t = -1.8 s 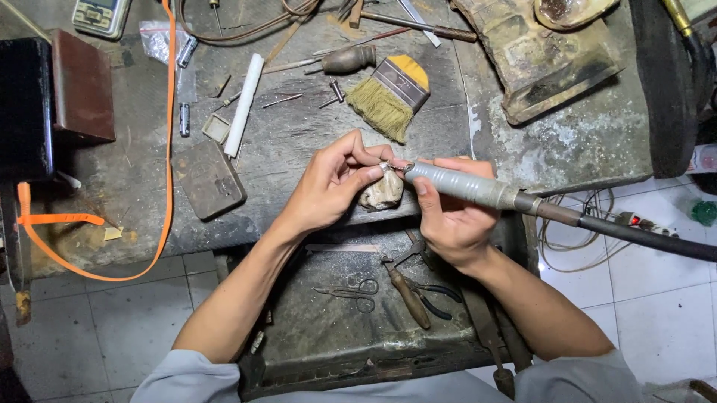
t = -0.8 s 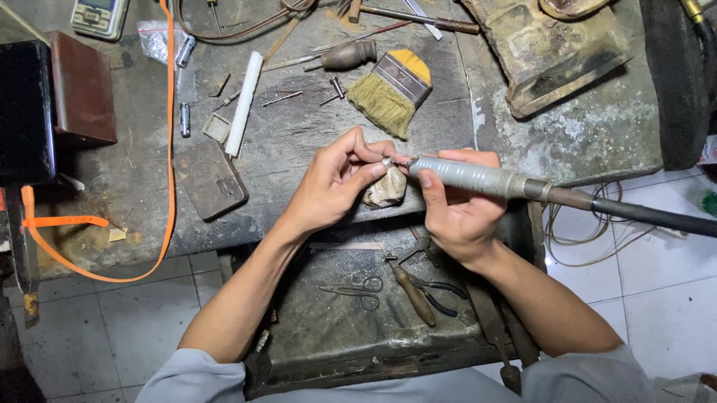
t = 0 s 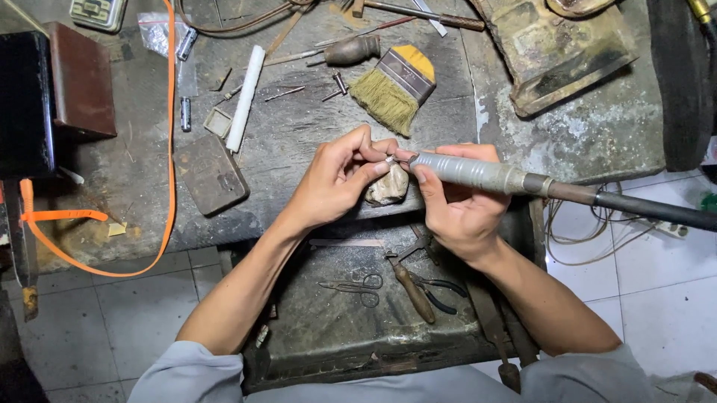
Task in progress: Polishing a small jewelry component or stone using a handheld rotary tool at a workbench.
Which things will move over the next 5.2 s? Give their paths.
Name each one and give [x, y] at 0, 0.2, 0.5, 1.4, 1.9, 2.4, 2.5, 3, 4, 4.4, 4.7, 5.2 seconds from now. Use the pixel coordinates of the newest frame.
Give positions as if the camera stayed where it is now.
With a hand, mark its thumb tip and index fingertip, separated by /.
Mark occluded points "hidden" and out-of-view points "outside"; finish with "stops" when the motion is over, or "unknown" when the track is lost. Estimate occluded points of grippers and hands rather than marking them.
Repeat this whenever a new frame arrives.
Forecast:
grey rotary tool handpiece: [478, 175] [478, 176] [478, 176] [477, 172] [480, 174] [481, 177] [480, 180] [469, 191] [481, 176] stops
right hand: [425, 166]/[447, 158] [425, 166]/[449, 157] [421, 167]/[448, 157] [417, 165]/[442, 155] [422, 164]/[445, 156] [426, 165]/[448, 157] [421, 169]/[446, 158] [411, 179]/[439, 164] [424, 167]/[450, 157] [412, 169]/[438, 156] [414, 166]/[438, 156] [421, 166]/[445, 158]

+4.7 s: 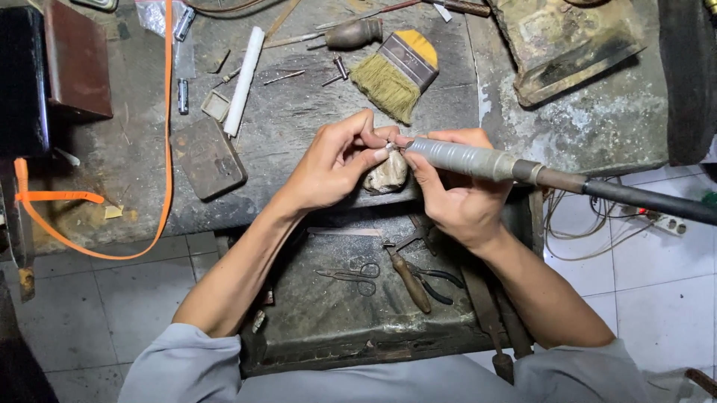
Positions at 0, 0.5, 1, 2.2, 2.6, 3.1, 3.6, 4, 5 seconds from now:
grey rotary tool handpiece: [473, 161] [477, 163] [476, 163] [498, 167] stops
left hand: [389, 150]/[381, 153] [392, 150]/[382, 151] [390, 149]/[382, 150] [386, 150]/[381, 145] [386, 154]/[380, 134] [386, 155]/[377, 135] [389, 158]/[373, 137] [393, 163]/[367, 137] [379, 156]/[380, 133]
right hand: [415, 153]/[439, 143] [422, 153]/[446, 145] [421, 151]/[443, 144] [443, 150]/[468, 144] [453, 151]/[476, 142] [443, 150]/[467, 143] [443, 151]/[467, 144] [447, 150]/[472, 143] [450, 148]/[473, 141]

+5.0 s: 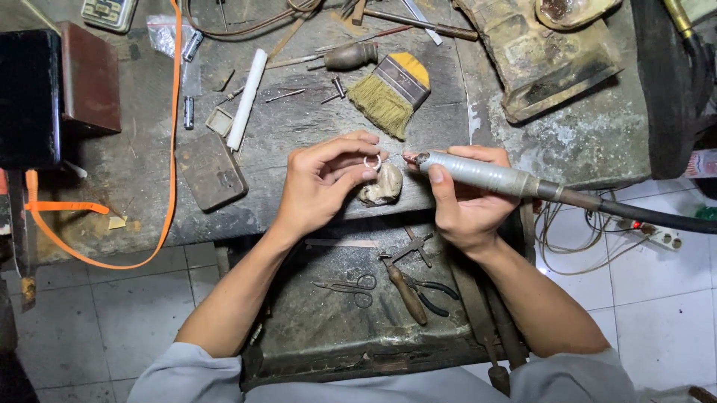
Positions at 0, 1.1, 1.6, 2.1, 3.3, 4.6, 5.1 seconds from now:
grey rotary tool handpiece: [487, 177] [483, 184] [482, 185] [482, 183] [469, 195] [487, 160] [482, 162]
small silver ring: [372, 162] [341, 165] [341, 165] [341, 165] hidden [380, 164] [381, 162]
white wax candle stick: [247, 100] [247, 100] [247, 100] [250, 94] [352, 176] [248, 108] [248, 108]
left hand: [373, 170]/[375, 148] [371, 256]/[375, 256] [263, 129]/[255, 98] [266, 110]/[246, 89] [347, 179]/[352, 160] [383, 174]/[384, 158] [382, 172]/[383, 159]
right hand: [440, 163]/[462, 156] [433, 169]/[457, 162] [429, 170]/[454, 163] [428, 171]/[453, 163] [421, 190]/[444, 176] [461, 157]/[474, 139] [441, 157]/[446, 140]

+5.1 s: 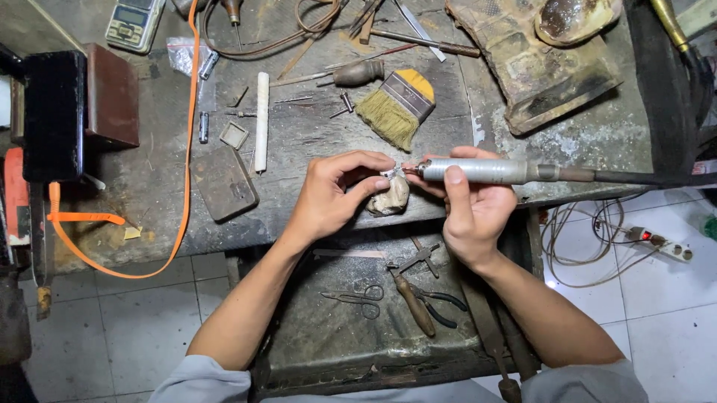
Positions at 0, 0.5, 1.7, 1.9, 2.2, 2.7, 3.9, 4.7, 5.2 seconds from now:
grey rotary tool handpiece: [487, 171] [477, 186] [464, 197] [465, 196] [488, 191] [482, 189] stops
left hand: [390, 182]/[390, 169] [388, 179]/[389, 172] [391, 179]/[380, 186] [391, 179]/[379, 186] [385, 176]/[382, 175] [387, 178]/[392, 168] [389, 180]/[391, 169] [389, 176]/[388, 169] [397, 178]/[388, 177]
right hand: [447, 167]/[452, 151] [428, 178]/[440, 167] [412, 186]/[437, 176] [411, 185]/[436, 175] [440, 179]/[458, 171] [437, 180]/[450, 170] [435, 179]/[449, 170] [431, 178]/[447, 170] [436, 180]/[452, 172]

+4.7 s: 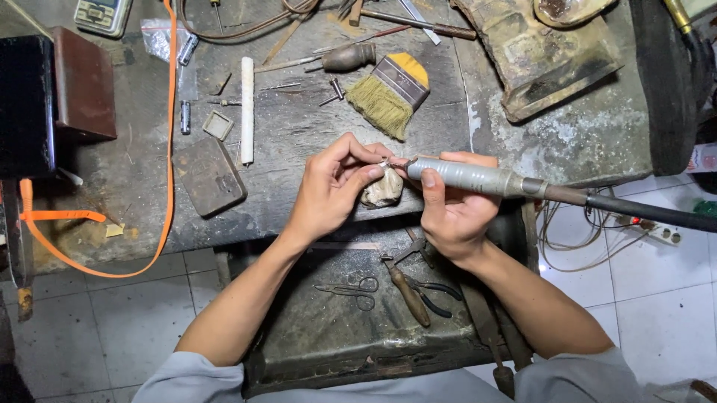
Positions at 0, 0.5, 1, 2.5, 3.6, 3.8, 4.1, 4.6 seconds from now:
left hand: [381, 167]/[381, 160] [391, 169]/[381, 168] [391, 168]/[380, 171] [390, 170]/[376, 176] stops
right hand: [425, 168]/[442, 160] [431, 171]/[447, 161] [419, 169]/[441, 159] [415, 169]/[439, 158] [426, 170]/[450, 161] [428, 170]/[450, 162] [415, 173]/[441, 163] [410, 177]/[436, 163]

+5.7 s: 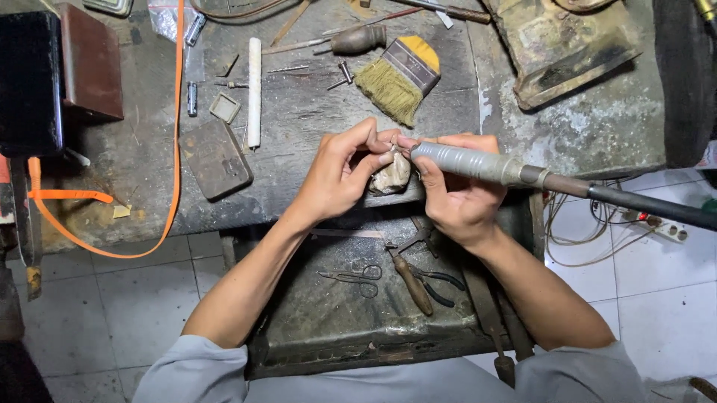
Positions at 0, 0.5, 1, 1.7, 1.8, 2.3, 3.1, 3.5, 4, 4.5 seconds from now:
grey rotary tool handpiece: [476, 165] [482, 164] [476, 167] [491, 168] [491, 166] [495, 166] [402, 52] [318, 39] [368, 15] [489, 154]
left hand: [392, 157]/[380, 158] [392, 155]/[381, 154] [398, 157]/[386, 158] [394, 151]/[388, 152] [393, 152]/[389, 151] [392, 154]/[389, 146] [383, 152]/[376, 150] [380, 153]/[377, 149] [383, 155]/[377, 152] [389, 156]/[385, 150]
right hand: [419, 157]/[447, 145] [437, 158]/[461, 147] [418, 162]/[447, 143] [430, 155]/[460, 144] [429, 155]/[458, 146] [439, 151]/[463, 142] [359, 67]/[365, 43] [282, 58]/[285, 40] [322, 23]/[323, 15] [452, 142]/[463, 133]

